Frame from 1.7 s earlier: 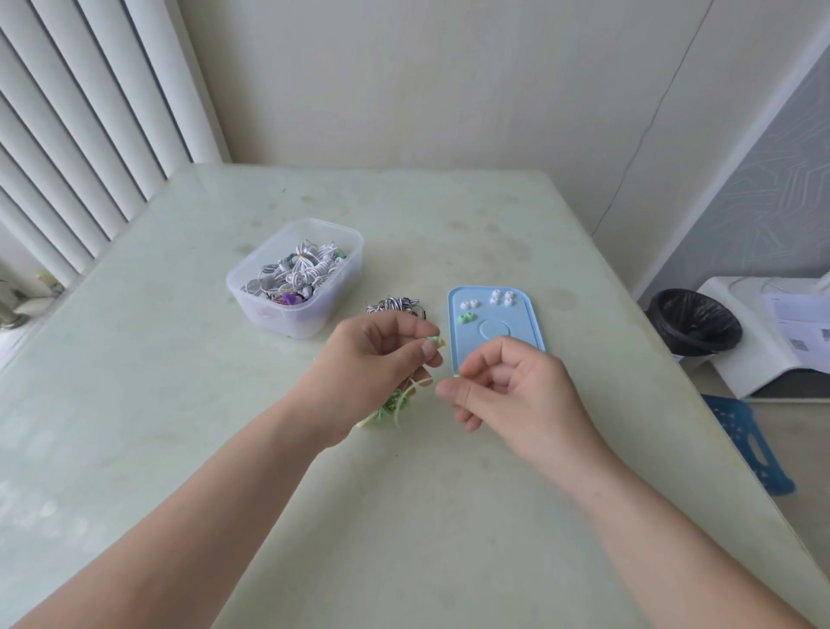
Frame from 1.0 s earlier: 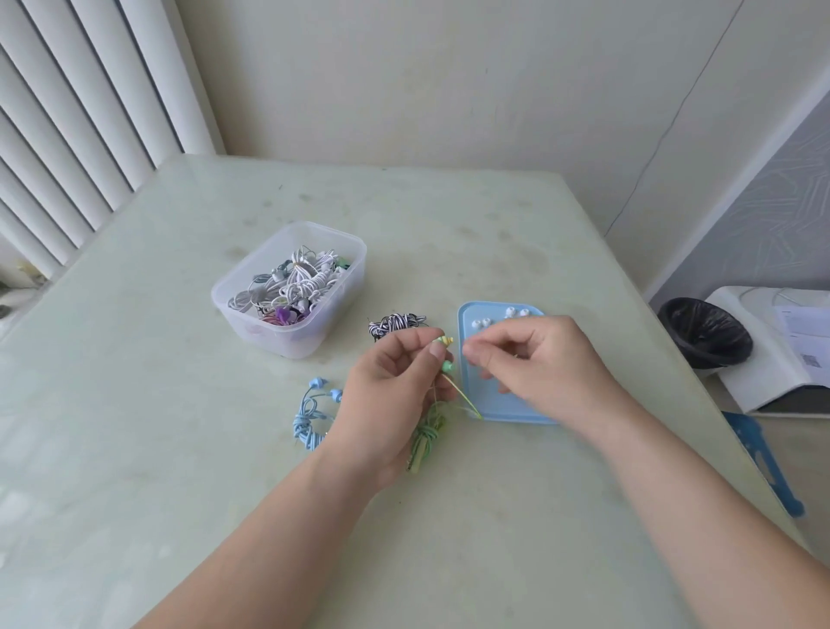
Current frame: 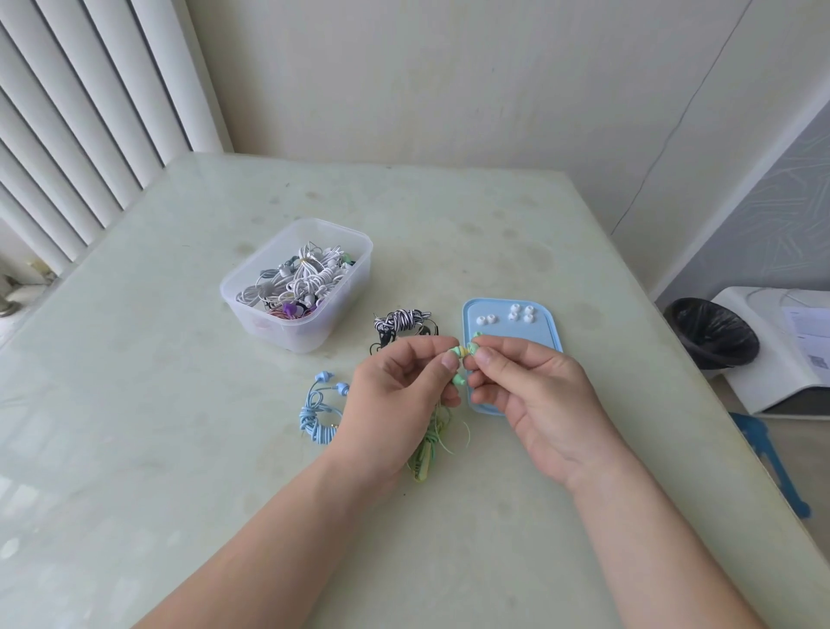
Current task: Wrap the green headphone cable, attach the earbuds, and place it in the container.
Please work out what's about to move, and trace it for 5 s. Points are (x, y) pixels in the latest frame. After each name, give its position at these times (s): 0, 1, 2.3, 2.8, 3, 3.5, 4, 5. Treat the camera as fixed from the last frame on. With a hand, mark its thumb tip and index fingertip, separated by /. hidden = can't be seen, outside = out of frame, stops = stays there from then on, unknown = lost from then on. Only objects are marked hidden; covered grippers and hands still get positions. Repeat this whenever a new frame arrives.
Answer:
green earphones: (428, 445) (427, 446) (427, 458) (431, 452) (429, 451) (432, 448) (431, 439) (443, 435)
green ear tip: (472, 349) (474, 353) (465, 353) (465, 351) (460, 348) (466, 350) (458, 341) (452, 333)
right hand: (479, 360)/(472, 347) (479, 363)/(475, 357) (467, 361)/(467, 358) (470, 360)/(472, 357) (468, 363)/(470, 358) (473, 360)/(473, 343) (497, 351)/(488, 329) (483, 363)/(474, 349)

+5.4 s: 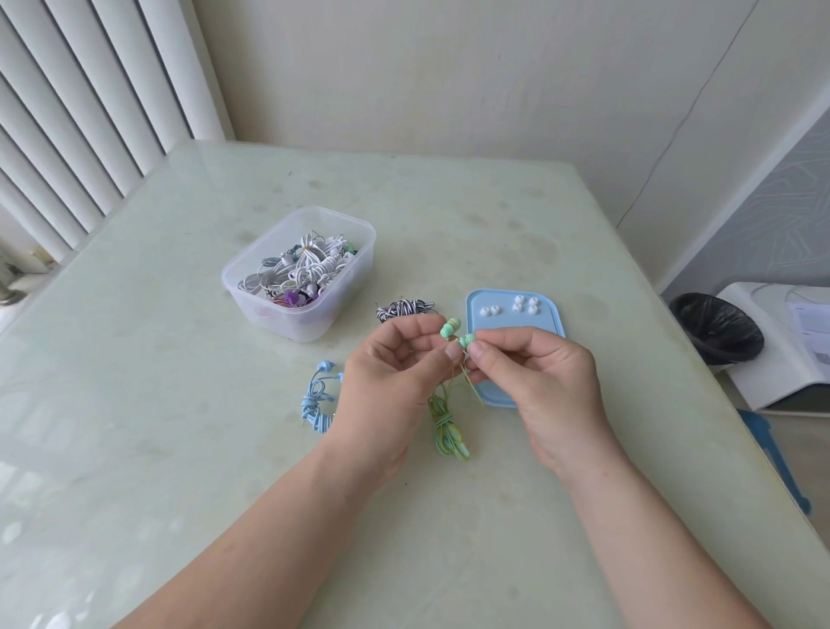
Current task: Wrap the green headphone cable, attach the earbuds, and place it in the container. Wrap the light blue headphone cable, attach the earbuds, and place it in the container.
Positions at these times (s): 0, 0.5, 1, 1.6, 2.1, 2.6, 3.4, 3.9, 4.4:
green earphones: (446, 425) (446, 425) (447, 423) (445, 421) (425, 359) (403, 342) (279, 276) (281, 269) (283, 262)
light blue earphones: (316, 402) (316, 402) (316, 402) (316, 402) (316, 402) (316, 402) (316, 402) (316, 402) (335, 409)
green ear tip: (453, 323) (453, 323) (456, 326) (446, 323) (422, 275) hidden hidden hidden hidden
green ear tip: (471, 340) (469, 339) (470, 346) (464, 340) (445, 291) hidden hidden hidden hidden
left hand: (453, 353)/(445, 332) (454, 352)/(443, 333) (455, 358)/(448, 334) (450, 351)/(441, 329) (428, 306)/(416, 282) (383, 277)/(388, 274) (300, 223)/(298, 215) (297, 252)/(300, 254) (334, 354)/(336, 405)
right hand: (477, 351)/(479, 338) (474, 351)/(474, 340) (475, 357)/(477, 347) (474, 356)/(468, 334) (433, 384)/(440, 335) (399, 274)/(394, 272) (381, 251)/(370, 252) (327, 398)/(355, 386) (326, 437)/(343, 420)

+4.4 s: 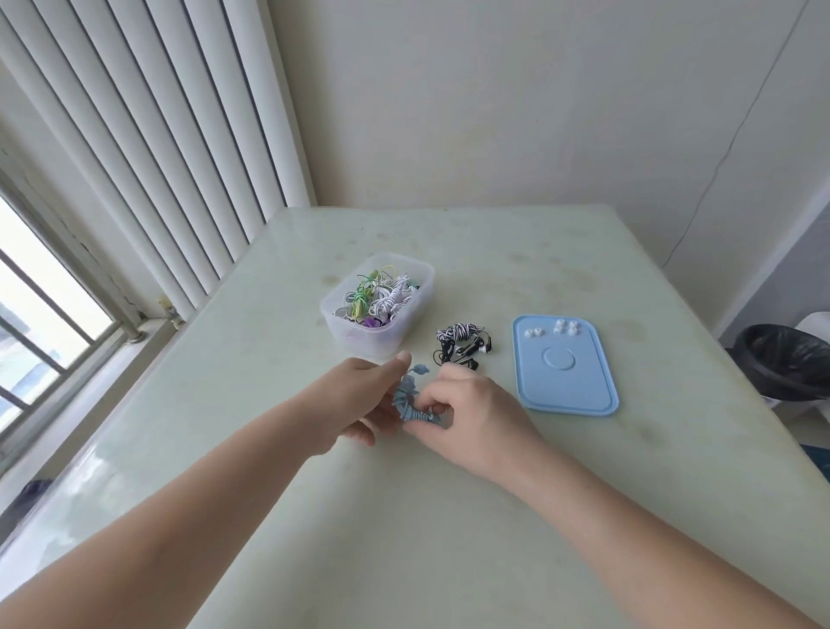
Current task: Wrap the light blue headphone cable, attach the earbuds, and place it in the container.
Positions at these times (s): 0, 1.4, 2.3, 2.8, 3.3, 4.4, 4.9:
light blue earphones: (411, 399) (500, 393) (494, 404) (501, 399) (494, 396) stops
white ear tip: (538, 332) (519, 351) (516, 348) (523, 347) (512, 345) (515, 375) hidden
left hand: (408, 360)/(409, 401) (504, 358)/(506, 340) (509, 354)/(504, 357) (510, 353)/(509, 354) (500, 349)/(503, 338) (500, 350)/(504, 350) (499, 348)/(502, 349)
right hand: (403, 423)/(415, 412) (525, 353)/(527, 348) (524, 356)/(519, 348) (527, 351)/(523, 347) (530, 348)/(519, 349) (523, 353)/(519, 341) (521, 353)/(515, 341)

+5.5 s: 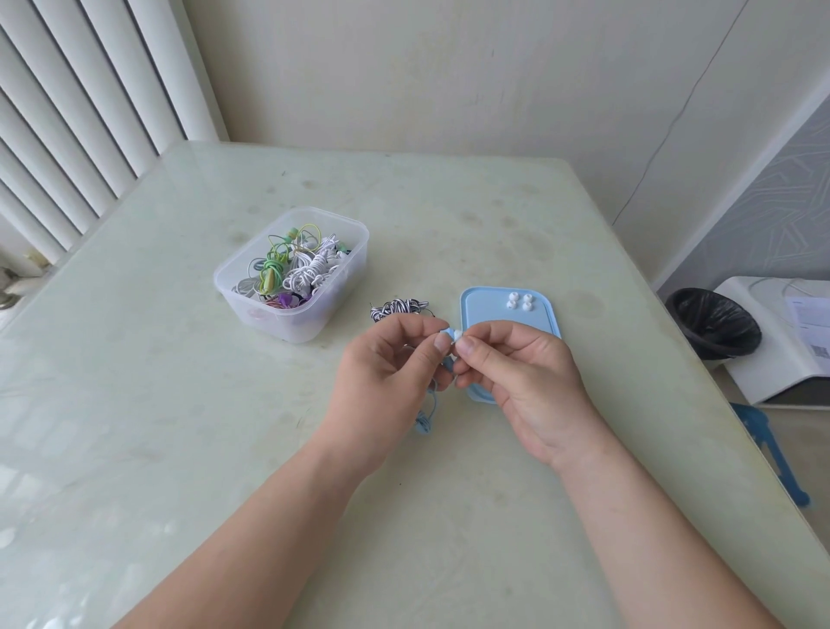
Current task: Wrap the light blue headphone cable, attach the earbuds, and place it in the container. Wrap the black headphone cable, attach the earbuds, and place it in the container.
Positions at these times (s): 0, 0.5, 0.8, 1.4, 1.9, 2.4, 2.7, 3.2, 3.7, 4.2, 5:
light blue earphones: (427, 409) (426, 406) (428, 409) (425, 406) (402, 351) (305, 226) (326, 244) (311, 244) stops
black earphones: hidden hidden hidden hidden (378, 366) (378, 366) (378, 366) (378, 366) (353, 372) (425, 359) (485, 332)
white ear tip: (458, 335) (455, 331) (459, 334) (454, 337) (420, 283) hidden hidden hidden hidden hidden hidden
left hand: (443, 341)/(447, 343) (439, 337)/(445, 339) (442, 339)/(445, 342) (436, 346)/(446, 350) (399, 299)/(400, 292) (309, 230)/(305, 200) (307, 231)/(309, 248) (389, 294)/(384, 271) (364, 330)/(374, 297) (424, 321)/(460, 287) (471, 335)/(489, 320)
right hand: (463, 346)/(461, 344) (462, 343)/(459, 337) (466, 341)/(470, 331) (463, 349)/(463, 316) (414, 373)/(402, 368) (343, 236)/(340, 229) (370, 240)/(357, 239) (428, 292)/(419, 299) (433, 356)/(431, 327) (446, 352)/(431, 334) (492, 349)/(472, 337)

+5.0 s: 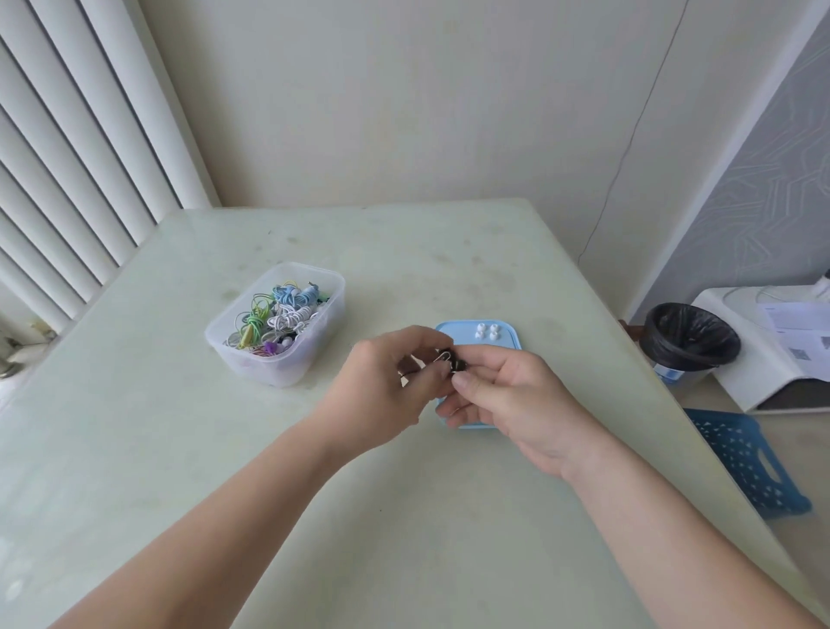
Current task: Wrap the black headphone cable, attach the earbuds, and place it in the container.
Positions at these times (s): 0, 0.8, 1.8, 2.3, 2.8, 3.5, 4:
black earphones: (441, 363) (435, 380) (418, 410) (424, 418) stops
white ear tip: (493, 336) (493, 336) (452, 335) (448, 353) stops
left hand: (436, 366)/(451, 352) (431, 356)/(434, 360) (426, 355)/(434, 349) (431, 360)/(439, 358) stops
right hand: (456, 377)/(437, 368) (459, 379)/(443, 371) (456, 342)/(458, 337) (454, 359)/(451, 356) stops

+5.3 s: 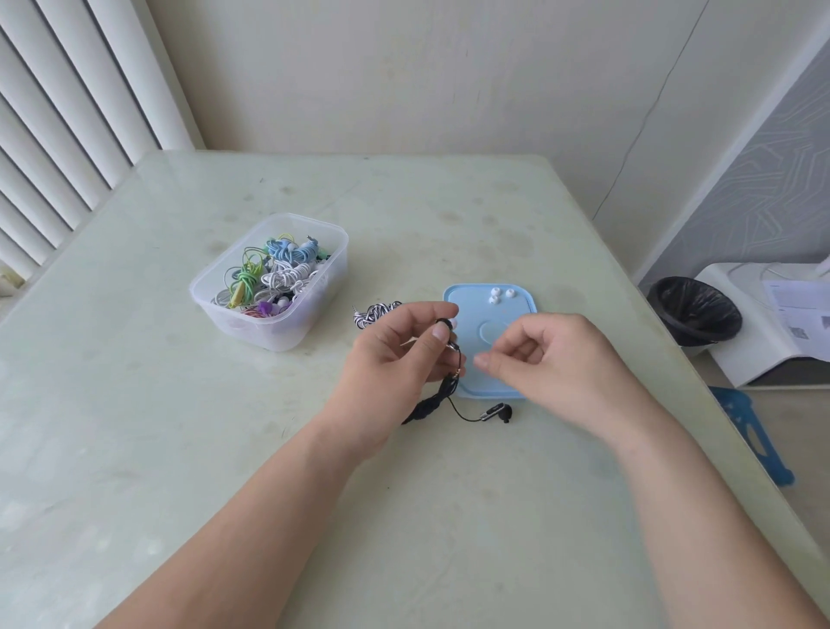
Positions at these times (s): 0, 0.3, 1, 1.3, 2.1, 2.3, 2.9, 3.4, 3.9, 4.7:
black earphones: (441, 394) (444, 399) (423, 396) (424, 394) (420, 391) (420, 392) (419, 392) (422, 393) (422, 394) (428, 400)
white ear tip: (493, 300) (493, 300) hidden hidden (451, 328) (451, 329) (441, 322) (446, 323) (445, 325) (451, 336)
left hand: (439, 332)/(455, 320) (443, 342)/(456, 330) (444, 343)/(450, 339) (434, 343)/(437, 330) (429, 333)/(431, 321) (434, 336)/(435, 324) (428, 330)/(431, 321) (431, 335)/(436, 326) (432, 336)/(439, 330) (438, 341)/(450, 340)
right hand: (478, 359)/(496, 361) (495, 421)/(497, 411) (477, 334)/(472, 318) (494, 298)/(493, 298) (459, 324)/(455, 322) (457, 326)/(451, 324) (450, 332)/(447, 324) (451, 334)/(452, 329) (451, 333)/(454, 334) (462, 340)/(447, 323)

